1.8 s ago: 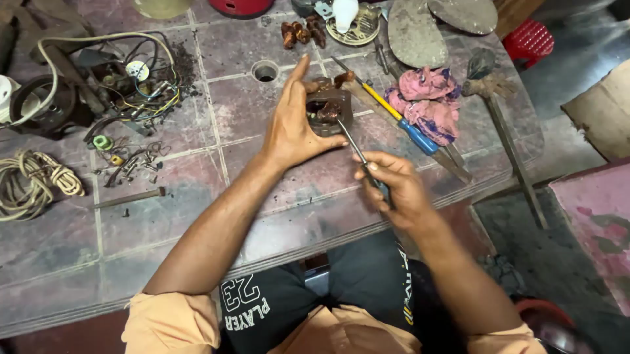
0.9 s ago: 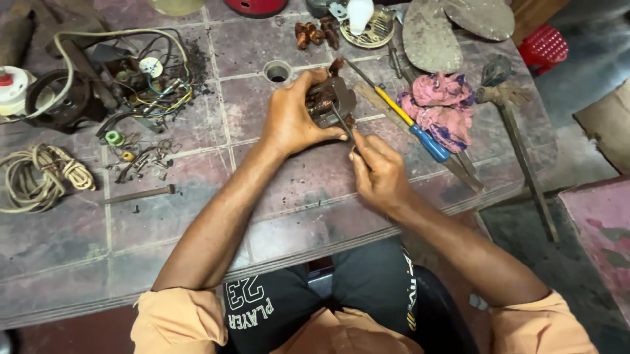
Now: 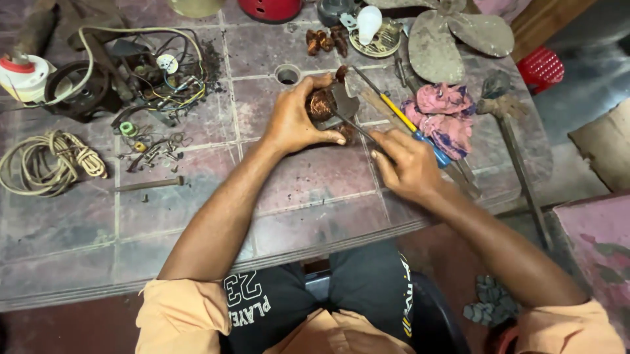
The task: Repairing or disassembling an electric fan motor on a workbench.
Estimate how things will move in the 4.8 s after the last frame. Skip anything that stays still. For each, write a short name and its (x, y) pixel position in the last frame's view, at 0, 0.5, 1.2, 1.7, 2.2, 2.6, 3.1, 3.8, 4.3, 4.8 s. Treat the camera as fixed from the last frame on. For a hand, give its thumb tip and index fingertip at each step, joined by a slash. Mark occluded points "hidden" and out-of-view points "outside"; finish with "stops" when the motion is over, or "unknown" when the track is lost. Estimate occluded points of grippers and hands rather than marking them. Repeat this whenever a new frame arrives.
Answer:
fan motor stator with copper windings: (333, 104) (337, 103) (333, 103) (337, 107) (331, 105) (337, 115) (337, 109) (330, 115) (335, 116) (340, 117)
black-handled screwdriver: (370, 138) (359, 146) (366, 138) (364, 138) (391, 125) (368, 66) (369, 90) (366, 81) (370, 99) (378, 89)
left hand: (345, 142)/(327, 82) (353, 137)/(330, 82) (349, 138)/(325, 81) (351, 145)/(332, 85) (343, 143)/(327, 82) (327, 153)/(344, 96) (339, 139)/(312, 113) (325, 110)/(325, 105) (333, 129)/(332, 119) (324, 97)/(328, 95)
right hand: (375, 153)/(371, 131) (357, 154)/(356, 134) (371, 157)/(374, 138) (365, 146)/(359, 127) (391, 140)/(392, 124) (339, 122)/(355, 56) (340, 123)/(343, 89) (335, 112)/(338, 92) (336, 132)/(341, 86) (346, 118)/(348, 96)

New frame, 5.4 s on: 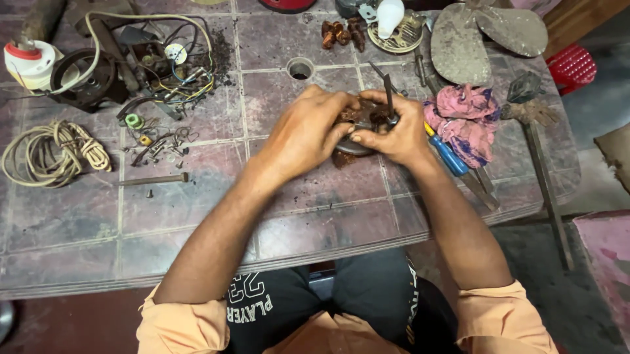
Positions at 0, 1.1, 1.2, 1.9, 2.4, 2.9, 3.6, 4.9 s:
black-handled screwdriver: (390, 102) (394, 105) (393, 104) (396, 101) (390, 107) (380, 111) (383, 107) (395, 127)
left hand: (348, 130)/(352, 103) (329, 121)/(322, 119) (312, 99)/(305, 101) (177, 78)/(155, 45) (325, 116)/(308, 82) (349, 118)/(345, 111) (310, 167)/(321, 157) (360, 138)/(353, 121)
right hand: (352, 136)/(365, 95) (354, 132)/(371, 94) (355, 133)/(371, 95) (356, 129)/(372, 93) (350, 136)/(370, 93) (344, 135)/(371, 90) (354, 131)/(363, 97) (363, 139)/(377, 100)

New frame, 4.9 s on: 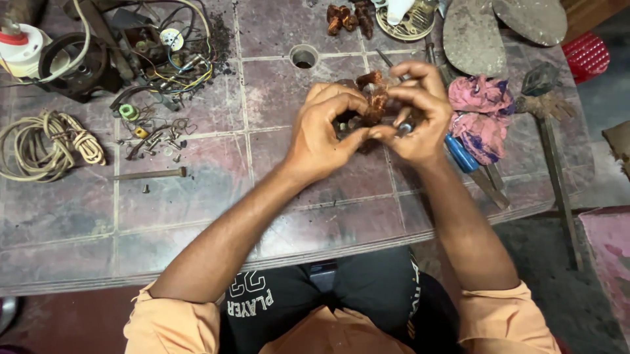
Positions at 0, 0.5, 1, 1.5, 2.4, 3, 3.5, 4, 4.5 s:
fan motor stator with copper windings: (360, 112) (361, 115) (327, 83) (336, 102) (340, 100) (350, 102) (350, 105) (341, 96) (337, 98)
black-handled screwdriver: (407, 120) (404, 115) (413, 101) (376, 129) (340, 138) (346, 143) (349, 147) (417, 78) (378, 90)
left hand: (368, 131)/(362, 112) (368, 167)/(362, 80) (351, 118)/(321, 67) (358, 146)/(331, 62) (354, 122)/(324, 93) (337, 123)/(324, 99) (337, 127)/(324, 103) (340, 123)/(321, 93) (346, 156)/(307, 106)
right hand: (372, 132)/(388, 89) (374, 119)/(372, 100) (376, 111)/(379, 101) (364, 126)/(361, 98) (347, 130)/(368, 136) (341, 145)/(350, 152) (341, 150)/(351, 159) (377, 90)/(391, 78) (358, 87)/(351, 89)

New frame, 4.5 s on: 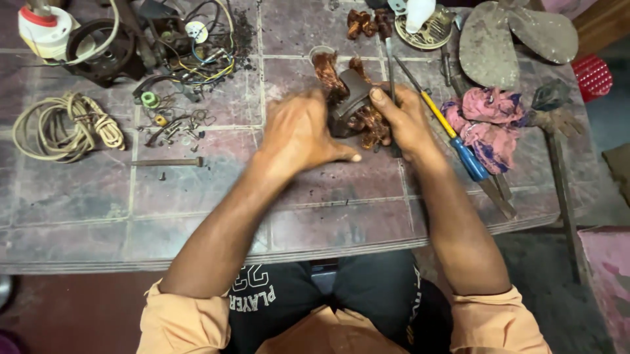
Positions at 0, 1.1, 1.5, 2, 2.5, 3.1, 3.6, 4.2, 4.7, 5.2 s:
fan motor stator with copper windings: (352, 102) (351, 103) (351, 105) (353, 107) (347, 106) (350, 100) (354, 106) (352, 105) (348, 104) (360, 114)
black-handled screwdriver: (393, 96) (397, 97) (391, 92) (392, 93) (393, 95) (394, 117) (403, 98) (392, 69) (387, 68) (412, 102)
left hand: (359, 158)/(323, 108) (338, 95)/(340, 65) (356, 117)/(352, 75) (356, 102)/(350, 93) (302, 79)/(315, 71) (322, 107)/(329, 66) (356, 154)/(343, 70) (346, 150)/(340, 82) (347, 149)/(339, 83) (361, 162)/(360, 81)
right hand: (374, 92)/(365, 94) (364, 91)/(358, 100) (371, 88)/(361, 104) (372, 87)/(359, 105) (370, 88)/(355, 103) (338, 127)/(365, 88) (359, 134)/(378, 74) (370, 90)/(370, 77) (363, 79)/(373, 89) (407, 115)/(412, 94)

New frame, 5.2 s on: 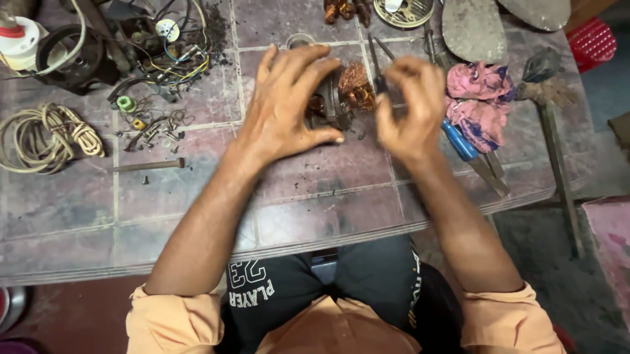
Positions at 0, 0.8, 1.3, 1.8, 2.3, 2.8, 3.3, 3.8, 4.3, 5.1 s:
fan motor stator with copper windings: (338, 95) (335, 97) (327, 99) (327, 108) (328, 105) (323, 101) stops
black-handled screwdriver: (378, 77) (362, 59) stops
left hand: (343, 146)/(334, 60) (338, 141)/(336, 56) (327, 135)/(312, 63) (345, 139)/(316, 77) (334, 136)/(327, 74) (332, 129)/(318, 71) (333, 121)/(314, 69) (332, 127)/(320, 76) stops
right hand: (390, 94)/(392, 71) (334, 140)/(357, 121) (346, 133)/(366, 70) (333, 138)/(354, 96) (358, 116)/(362, 81) (364, 113)/(367, 67) (336, 66)/(341, 41) (341, 91)/(329, 75) (338, 91)/(332, 71) (339, 90)/(337, 78)

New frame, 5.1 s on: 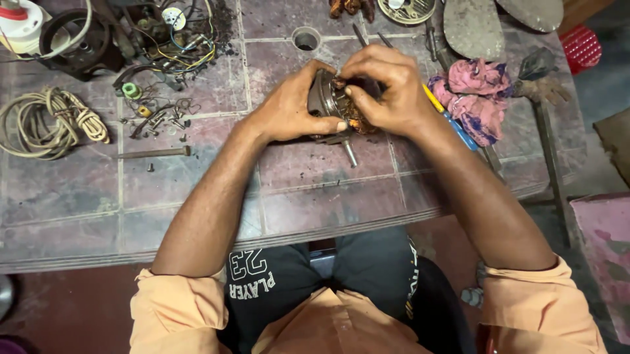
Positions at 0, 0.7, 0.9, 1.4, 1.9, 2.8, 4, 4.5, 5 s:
fan motor stator with copper windings: (333, 102) (328, 103) (330, 104) (338, 114) (334, 109) (331, 108) (332, 112) (333, 123) (339, 121)
long rusty saw blade: (449, 130) (449, 130) (449, 130) (449, 130) (449, 130) (458, 139) (462, 116) (359, 111) (341, 99)
left hand: (340, 128)/(333, 76) (338, 128)/(330, 73) (337, 129)/(329, 73) (332, 134)/(336, 88) (331, 129)/(327, 84) (332, 126)/(328, 74) (341, 135)/(324, 81) (344, 147)/(314, 104) (347, 140)/(310, 107)
right hand: (350, 88)/(349, 76) (347, 99)/(348, 88) (359, 102)/(369, 96) (347, 96)/(341, 77) (337, 100)/(332, 84) (476, 158)/(487, 151) (443, 205)/(441, 186) (378, 184)/(386, 144) (381, 192)/(374, 151)

